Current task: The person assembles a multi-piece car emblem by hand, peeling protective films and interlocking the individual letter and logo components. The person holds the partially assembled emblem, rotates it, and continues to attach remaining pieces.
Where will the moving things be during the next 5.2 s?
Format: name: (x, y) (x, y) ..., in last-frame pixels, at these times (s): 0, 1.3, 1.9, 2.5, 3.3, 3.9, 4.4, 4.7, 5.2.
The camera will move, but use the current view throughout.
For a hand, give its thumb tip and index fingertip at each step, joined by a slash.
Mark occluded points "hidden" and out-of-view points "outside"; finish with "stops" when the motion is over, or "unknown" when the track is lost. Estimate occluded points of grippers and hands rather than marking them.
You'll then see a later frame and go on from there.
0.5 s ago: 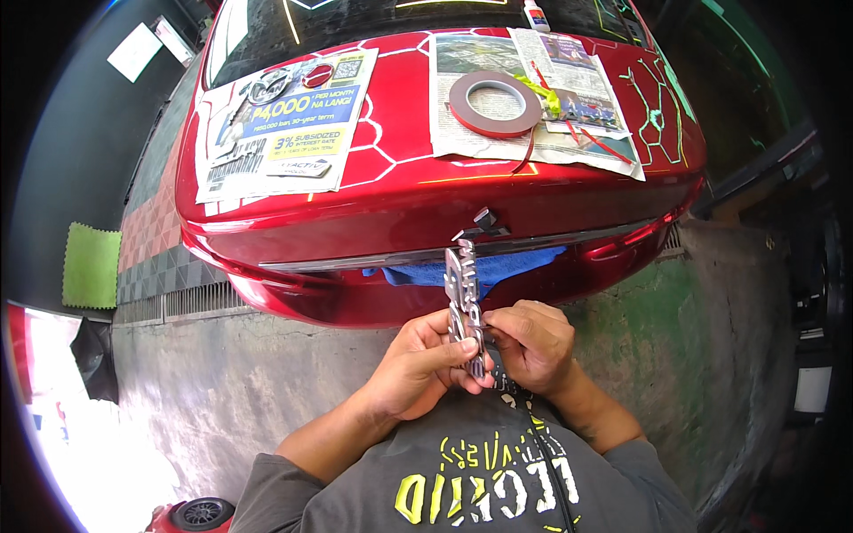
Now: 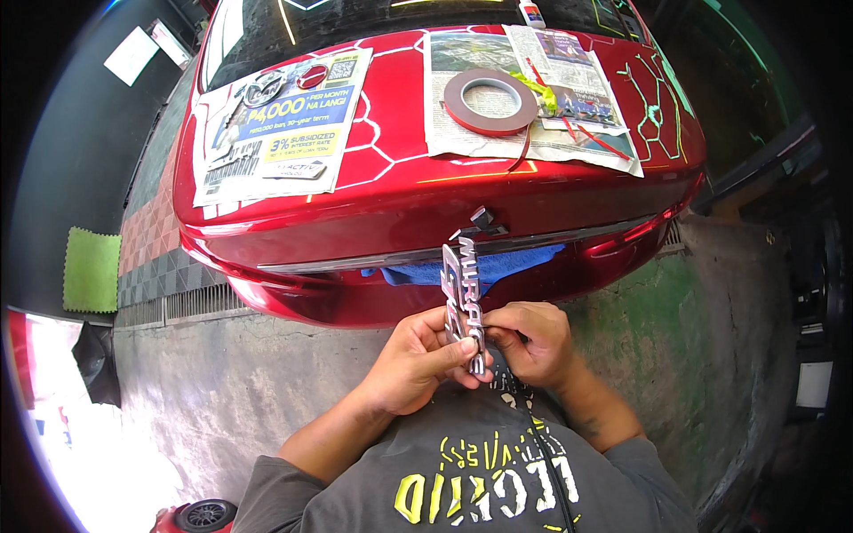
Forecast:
chrome Mirage G4 emblem: (464, 301) (462, 307) (468, 294) (469, 294) (471, 294) (458, 292) (443, 288) (439, 290) (438, 303)
small dark craft knife: hidden (492, 342) (523, 319) (513, 321) (513, 317) (531, 313) (546, 309) (515, 332) (521, 326)
left hand: (472, 342)/(482, 325) (468, 355)/(476, 343) (476, 339)/(479, 324) (482, 337)/(480, 326) (476, 332)/(464, 332) (478, 333)/(469, 325) (469, 325)/(463, 314) (454, 308)/(465, 310) (465, 325)/(472, 316)
right hand: (489, 328)/(488, 319) (492, 344)/(488, 336) (516, 334)/(504, 328) (493, 327)/(494, 324) (490, 322)/(496, 314) (517, 296)/(519, 304) (548, 304)/(552, 289) (491, 336)/(485, 328) (499, 332)/(491, 332)

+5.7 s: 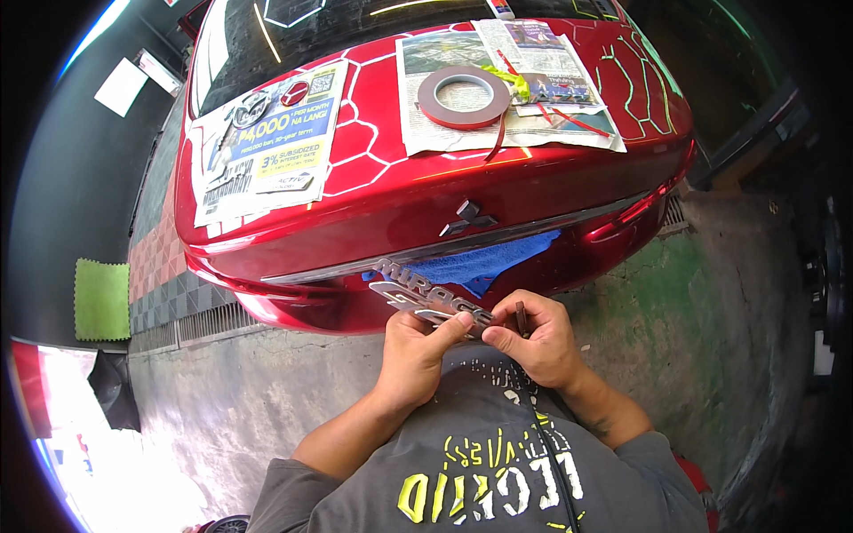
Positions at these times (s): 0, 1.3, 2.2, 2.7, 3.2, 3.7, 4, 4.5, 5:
chrome Mirage G4 emblem: (429, 296) (436, 289) (433, 293) (418, 295) (449, 305) (450, 350) (426, 328) (410, 308) (413, 309)
small dark craft knife: (521, 318) (521, 319) (528, 312) (513, 318) (537, 283) (505, 294) (493, 259) (436, 297) (433, 294)
left hand: (463, 316)/(463, 314) (415, 314)/(431, 302) (458, 318)/(462, 305) (449, 315)/(454, 311) (394, 326)/(441, 285) (433, 316)/(481, 334) (397, 307)/(454, 303) (384, 312)/(424, 283) (389, 316)/(425, 282)
right hand: (486, 333)/(493, 325) (494, 322)/(492, 316) (492, 317)/(486, 314) (476, 324)/(471, 321) (511, 291)/(509, 299) (489, 307)/(487, 306) (480, 276)/(477, 254) (450, 303)/(455, 298) (444, 304)/(444, 291)

